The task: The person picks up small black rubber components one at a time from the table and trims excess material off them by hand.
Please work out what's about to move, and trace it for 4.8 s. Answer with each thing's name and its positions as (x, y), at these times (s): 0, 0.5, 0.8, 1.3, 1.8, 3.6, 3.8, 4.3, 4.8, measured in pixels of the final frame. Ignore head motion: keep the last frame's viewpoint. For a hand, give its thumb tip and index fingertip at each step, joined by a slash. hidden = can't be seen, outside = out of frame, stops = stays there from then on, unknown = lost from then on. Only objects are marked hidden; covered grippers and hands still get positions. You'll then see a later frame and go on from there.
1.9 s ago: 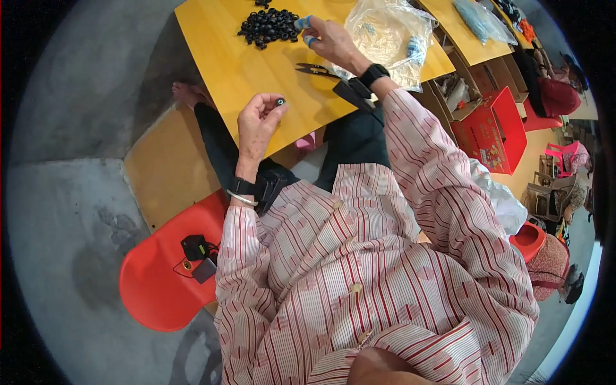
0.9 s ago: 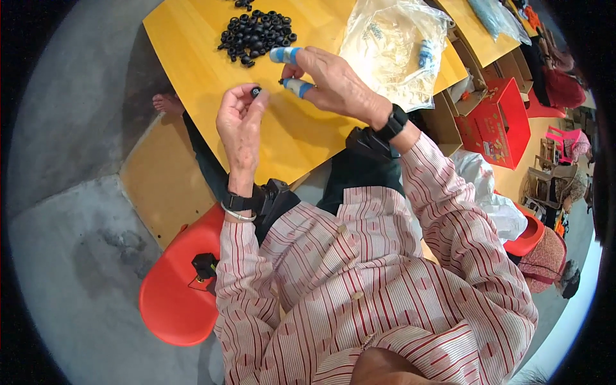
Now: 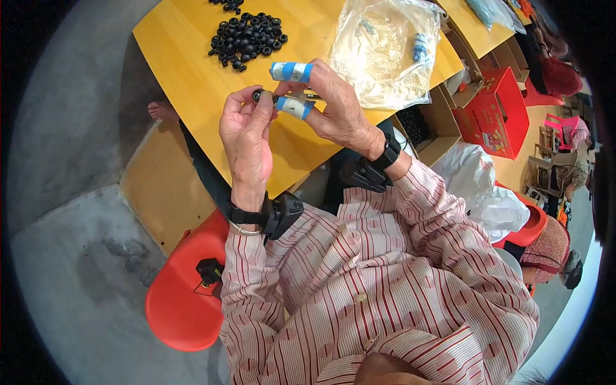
black round rubber component: (258, 95) (286, 104) (293, 104) (298, 106) (298, 107) (299, 112) (300, 115) (311, 126) (306, 143)
small black plug insert: (275, 98) (295, 98) (301, 98) (303, 102) (303, 102) hidden hidden (312, 117) (306, 132)
left hand: (265, 95)/(256, 87) (296, 109)/(288, 97) (301, 109)/(295, 98) (307, 112)/(301, 101) (306, 112)/(301, 101) (296, 118)/(300, 110) (298, 121)/(302, 113) (307, 148)/(297, 114) (320, 175)/(310, 114)
right hand: (285, 105)/(277, 72) (304, 95)/(297, 64) (311, 96)/(299, 69) (311, 101)/(299, 68) (311, 102)/(298, 69) (310, 122)/(307, 104) (312, 127)/(308, 108) (314, 139)/(316, 113) (307, 156)/(309, 127)

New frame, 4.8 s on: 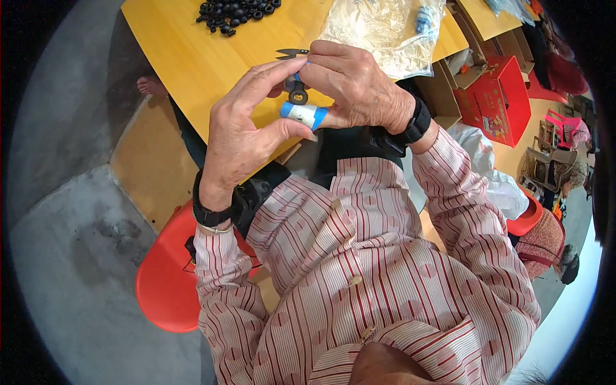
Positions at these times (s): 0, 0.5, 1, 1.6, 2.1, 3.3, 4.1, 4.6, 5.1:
black round rubber component: (298, 97) (301, 100) (350, 80) hidden hidden hidden hidden hidden hidden
small black plug insert: (298, 86) (328, 77) (353, 71) hidden hidden hidden hidden hidden hidden
black round rubber component: hidden hidden hidden hidden (225, 35) (266, 82) (270, 86) (267, 86) (265, 87)
left hand: (313, 131)/(303, 64) (308, 128)/(304, 76) (291, 109)/(289, 60) (242, 78)/(240, 64) (223, 41)/(222, 33) (272, 87)/(268, 80) stops
right hand: (299, 113)/(302, 80) (306, 113)/(306, 88) (354, 86)/(368, 74) (457, 109)/(463, 100) (475, 92)/(479, 82) (377, 11)/outside (369, 6)/outside (371, 9)/outside (361, 13)/(360, 2)

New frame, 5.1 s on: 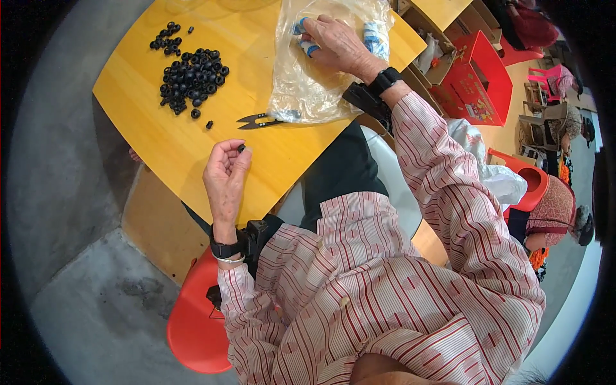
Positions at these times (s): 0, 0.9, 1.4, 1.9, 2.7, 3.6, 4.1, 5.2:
black round rubber component: (241, 147) (241, 147) (241, 148) (240, 150) (240, 156) (233, 161) (238, 163) (226, 198)
tiny metal spring: hidden hidden hidden hidden hidden (275, 101) hidden (248, 208)
left hand: (246, 151)/(242, 144) (247, 151)/(242, 144) (247, 151)/(243, 144) (245, 154)/(241, 147) (244, 161)/(240, 152) (238, 164)/(233, 153) (247, 166)/(237, 156) (240, 202)/(221, 186)
right hand: (313, 45)/(308, 34) (306, 45)/(288, 38) (312, 32)/(302, 15) (324, 39)/(312, 25) (328, 40)/(324, 29) (286, 104)/(271, 77) (271, 172)/(250, 164) (263, 201)/(241, 191)

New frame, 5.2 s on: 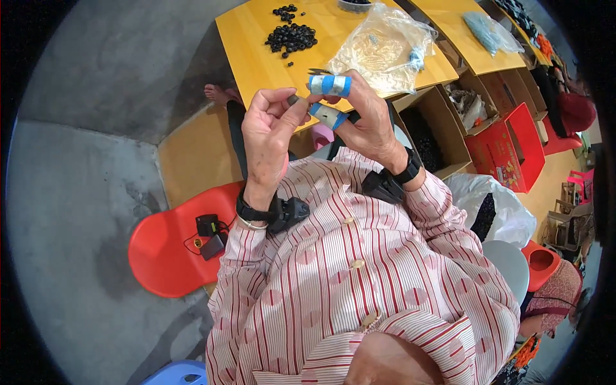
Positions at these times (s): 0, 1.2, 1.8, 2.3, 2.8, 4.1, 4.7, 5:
black round rubber component: (293, 100) (308, 112) (308, 112) (297, 113) (282, 126) (275, 98) (275, 99) (282, 99)
small black plug insert: (290, 64) (290, 64) (290, 64) (290, 64) (290, 64) hidden (292, 101) (299, 102)
left hand: (302, 105)/(293, 92) (319, 120)/(311, 104) (314, 119)/(308, 105) (287, 116)/(301, 109) (280, 129)/(284, 122) (282, 99)/(274, 91) (281, 102)/(274, 93) (288, 102)/(279, 93)
right hand: (319, 112)/(312, 84) (329, 116)/(325, 89) (333, 115)/(317, 95) (331, 123)/(311, 104) (329, 57)/(325, 47) (297, 99)/(288, 78) (300, 108)/(293, 88) (309, 108)/(301, 88)

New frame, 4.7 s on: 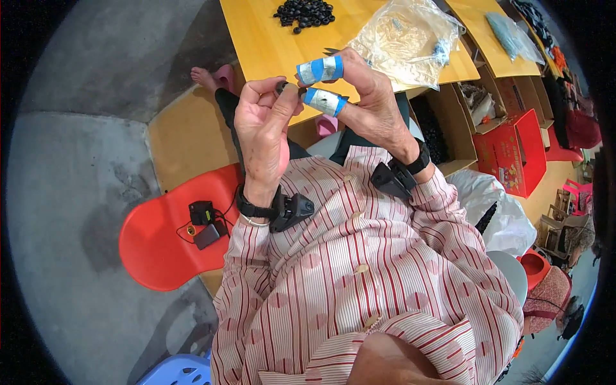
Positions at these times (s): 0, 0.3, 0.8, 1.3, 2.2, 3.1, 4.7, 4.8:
black round rubber component: (281, 87) (290, 87) (300, 92) (307, 100) (316, 104) (318, 97) (330, 103) (329, 107)
small black plug insert: (302, 90) (310, 93) (314, 94) (320, 96) (322, 100) hidden hidden (330, 99)
left hand: (289, 91)/(280, 79) (297, 91)/(287, 80) (308, 100)/(295, 84) (321, 110)/(300, 94) (326, 112)/(312, 100) (315, 108)/(317, 97) (322, 108)/(327, 103) (317, 106)/(327, 101)
right hand: (312, 101)/(305, 76) (322, 100)/(314, 78) (326, 99)/(321, 75) (333, 97)/(327, 71) (333, 102)/(326, 80) (330, 98)/(322, 80) (339, 121)/(338, 97) (339, 119)/(339, 95)

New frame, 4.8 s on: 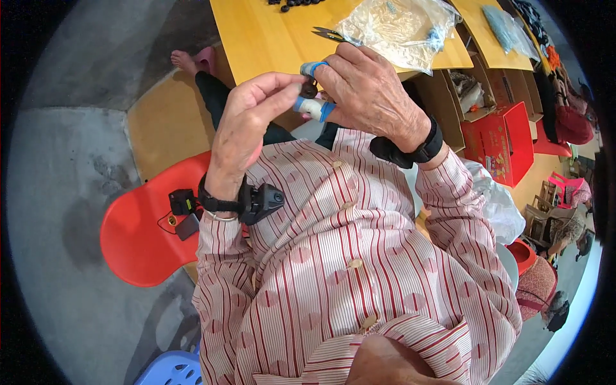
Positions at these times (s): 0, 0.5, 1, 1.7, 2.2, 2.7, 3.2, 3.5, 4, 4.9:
black round rubber component: (309, 90) (315, 90) (316, 86) (318, 93) (318, 98) (317, 100) (314, 100) (309, 93) (309, 87) (329, 98)
small black plug insert: (311, 82) hidden hidden hidden hidden hidden hidden hidden (310, 78) (333, 88)
left hand: (296, 88)/(307, 84) (306, 85)/(312, 84) (310, 82)/(316, 86) (307, 79)/(322, 84) (312, 90)/(320, 92) (310, 97)/(315, 90) (308, 96)/(316, 86) (301, 92)/(309, 84) (302, 83)/(310, 81) (314, 98)/(308, 74)
right hand: (320, 103)/(320, 77) (320, 103)/(323, 76) (323, 103)/(324, 76) (332, 81)/(318, 53) (329, 81)/(319, 59) (332, 85)/(318, 65) (322, 91)/(314, 69) (324, 97)/(320, 66) (324, 94)/(322, 70) (330, 111)/(338, 87)

